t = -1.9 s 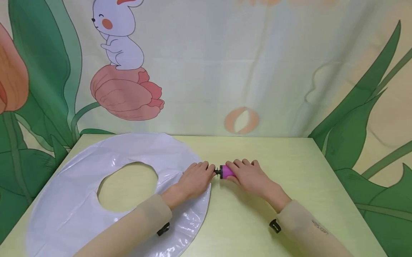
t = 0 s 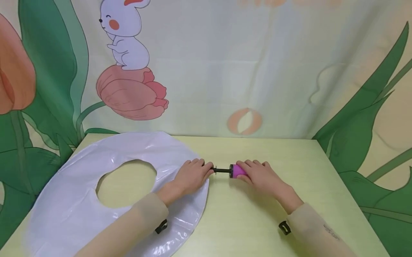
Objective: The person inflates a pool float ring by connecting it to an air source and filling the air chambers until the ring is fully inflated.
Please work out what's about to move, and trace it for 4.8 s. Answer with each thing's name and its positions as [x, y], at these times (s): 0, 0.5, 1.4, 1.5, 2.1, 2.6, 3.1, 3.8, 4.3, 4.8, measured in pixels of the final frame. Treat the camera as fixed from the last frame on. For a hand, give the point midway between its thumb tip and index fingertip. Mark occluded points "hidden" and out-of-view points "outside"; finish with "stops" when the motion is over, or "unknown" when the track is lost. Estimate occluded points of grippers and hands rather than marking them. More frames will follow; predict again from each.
pink and black hand pump: [236, 171] [236, 171] [229, 172] [235, 171] [227, 168] [244, 168] [229, 170] [231, 169] [238, 168] [228, 168]

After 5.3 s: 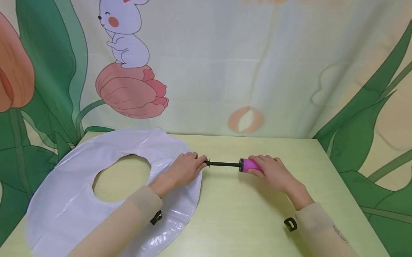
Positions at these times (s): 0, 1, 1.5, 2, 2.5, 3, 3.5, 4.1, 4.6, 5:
white inflatable pool ring: [86, 196] [85, 197] [94, 197] [86, 196] [90, 197] [90, 196] [92, 197] [97, 197] [89, 196] [95, 196]
pink and black hand pump: [245, 165] [244, 166] [227, 165] [244, 165] [229, 166] [238, 166] [236, 166] [227, 164] [249, 166] [226, 165]
left hand: [202, 161] [200, 161] [209, 162] [201, 161] [206, 162] [207, 161] [207, 162] [211, 160] [206, 162] [209, 161]
right hand: [238, 161] [238, 161] [222, 161] [237, 160] [224, 162] [231, 160] [231, 162] [222, 159] [241, 162] [222, 160]

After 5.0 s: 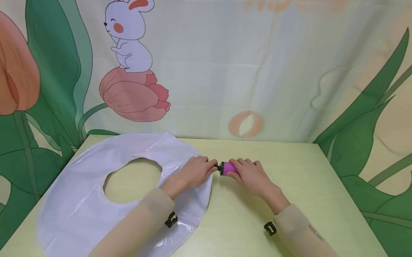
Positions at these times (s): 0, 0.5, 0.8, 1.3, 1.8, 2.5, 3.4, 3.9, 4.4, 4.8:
pink and black hand pump: [227, 168] [250, 168] [234, 170] [243, 168] [231, 169] [249, 166] [250, 169] [232, 169] [251, 167] [234, 169]
right hand: [223, 164] [242, 164] [230, 164] [237, 163] [226, 164] [242, 161] [242, 164] [226, 163] [243, 163] [227, 163]

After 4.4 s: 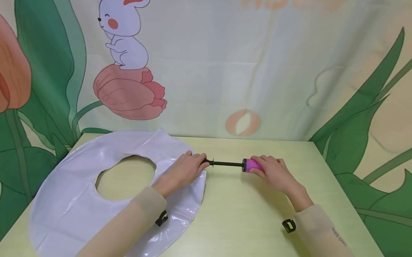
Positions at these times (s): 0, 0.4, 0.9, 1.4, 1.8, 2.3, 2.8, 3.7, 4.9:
white inflatable pool ring: [88, 196] [98, 197] [88, 196] [95, 196] [89, 196] [93, 196] [94, 195] [95, 195] [89, 195]
pink and black hand pump: [248, 166] [231, 167] [245, 165] [234, 165] [243, 165] [234, 164] [233, 164] [227, 164] [232, 164]
right hand: [240, 161] [224, 161] [237, 161] [228, 160] [235, 159] [229, 160] stops

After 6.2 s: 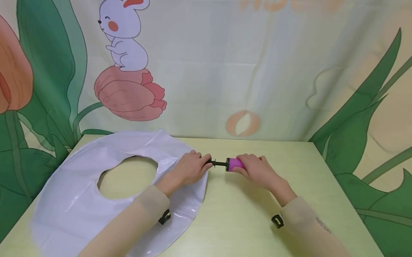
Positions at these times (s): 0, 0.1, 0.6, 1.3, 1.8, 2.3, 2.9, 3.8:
pink and black hand pump: [232, 165] [227, 163] [242, 165] [232, 166] [227, 164] [243, 164] [225, 164] [223, 164]
right hand: [228, 161] [223, 161] [235, 162] [227, 163] [223, 161] [235, 162] [221, 161] [219, 160]

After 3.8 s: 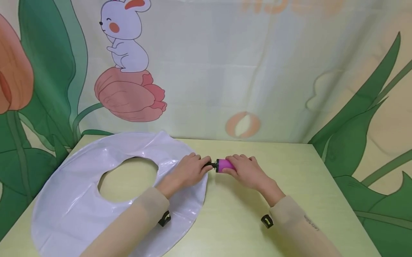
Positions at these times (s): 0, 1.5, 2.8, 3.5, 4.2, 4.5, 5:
pink and black hand pump: [223, 166] [236, 162] [226, 164] [225, 161] [229, 161] stops
right hand: [219, 161] [229, 159] [221, 160] [220, 157] [223, 158] stops

